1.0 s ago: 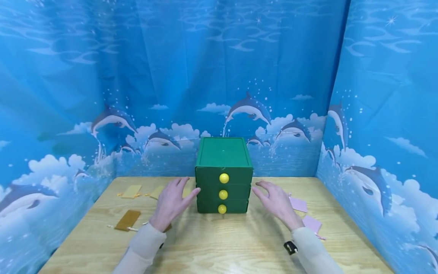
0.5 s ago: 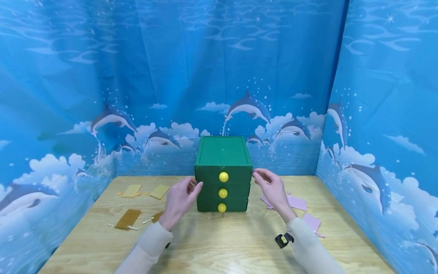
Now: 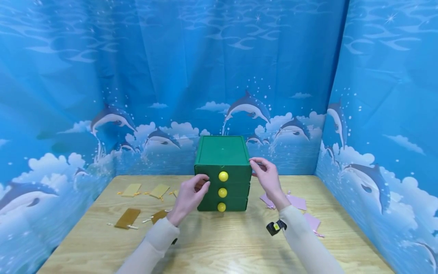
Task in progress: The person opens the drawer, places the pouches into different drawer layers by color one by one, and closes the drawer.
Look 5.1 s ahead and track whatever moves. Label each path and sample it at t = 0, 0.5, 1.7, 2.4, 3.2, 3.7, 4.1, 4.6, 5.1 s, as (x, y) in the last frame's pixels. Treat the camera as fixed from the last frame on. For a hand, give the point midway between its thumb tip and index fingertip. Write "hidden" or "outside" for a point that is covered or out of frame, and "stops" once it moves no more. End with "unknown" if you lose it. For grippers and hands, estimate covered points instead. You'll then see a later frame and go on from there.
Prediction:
green drawer with yellow knob: (223, 174) (223, 174) (223, 182) (224, 189) stops
left hand: (210, 182) (219, 177) (227, 191) (226, 201) (227, 202) (227, 203) (225, 203) (209, 194) (186, 194)

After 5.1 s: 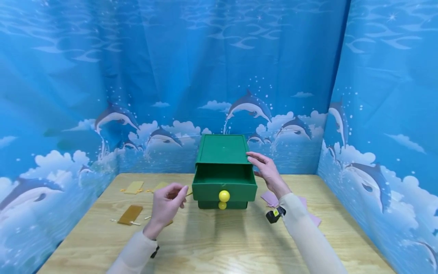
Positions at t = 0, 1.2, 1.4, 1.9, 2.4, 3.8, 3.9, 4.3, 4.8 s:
brown drawstring pouch: (168, 222) (168, 222) (168, 222) (168, 222) (164, 221) (166, 214) (167, 210) (169, 198) (173, 183)
left hand: (187, 191) (170, 194) (169, 199) (164, 212) (163, 217) (164, 206) (165, 201) (166, 189) (170, 172)

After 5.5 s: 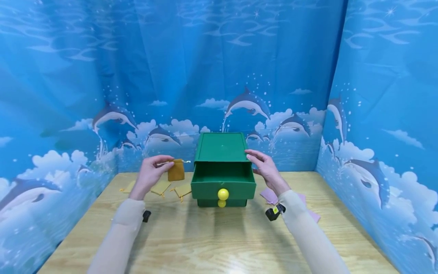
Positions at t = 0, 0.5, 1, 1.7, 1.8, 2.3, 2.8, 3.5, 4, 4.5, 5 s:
brown drawstring pouch: (176, 170) (180, 163) (186, 158) (204, 157) (207, 157) (220, 163) (229, 169) (235, 176) (233, 175) (231, 179) (231, 179)
left hand: (173, 161) (175, 153) (180, 148) (195, 148) (198, 149) (212, 156) (223, 161) (231, 170) (228, 168) (226, 163) (204, 158)

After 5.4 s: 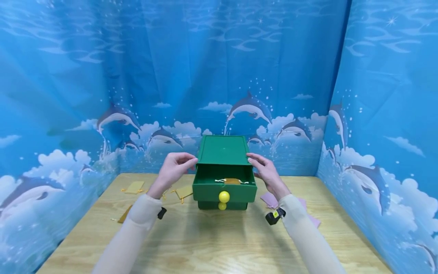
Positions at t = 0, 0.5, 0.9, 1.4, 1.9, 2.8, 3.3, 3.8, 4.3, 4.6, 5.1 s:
brown drawstring pouch: (125, 215) (125, 215) (125, 215) (125, 215) (125, 215) (125, 215) (125, 215) (134, 215) (135, 215) (136, 215) (139, 210)
left hand: (196, 160) (181, 167) (171, 175) (159, 184) (148, 194) (136, 206) (134, 210) (133, 216) (134, 215) (134, 215) (139, 207)

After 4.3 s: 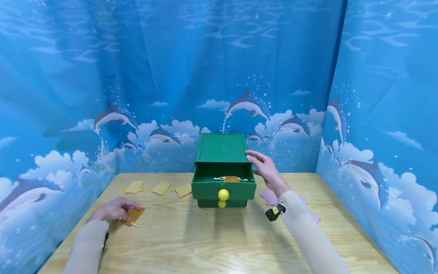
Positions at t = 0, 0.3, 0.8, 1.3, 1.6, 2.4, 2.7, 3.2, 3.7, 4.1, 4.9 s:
brown drawstring pouch: (133, 215) (134, 215) (138, 209) (143, 196) (150, 191) (162, 175) (166, 170) (173, 165) (183, 161) (193, 162) (215, 166)
left hand: (133, 215) (134, 214) (138, 207) (144, 195) (151, 189) (161, 173) (165, 167) (172, 162) (181, 158) (191, 160) (213, 164)

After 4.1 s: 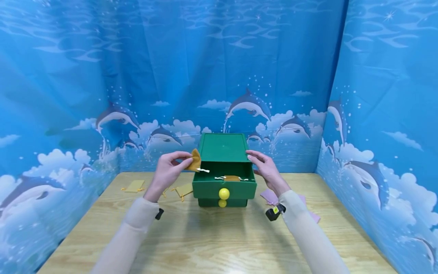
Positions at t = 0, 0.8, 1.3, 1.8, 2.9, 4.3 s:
brown drawstring pouch: (194, 161) (216, 165) (219, 171) (220, 178) stops
left hand: (192, 159) (214, 163) (218, 170) (217, 169) (216, 175) (228, 196)

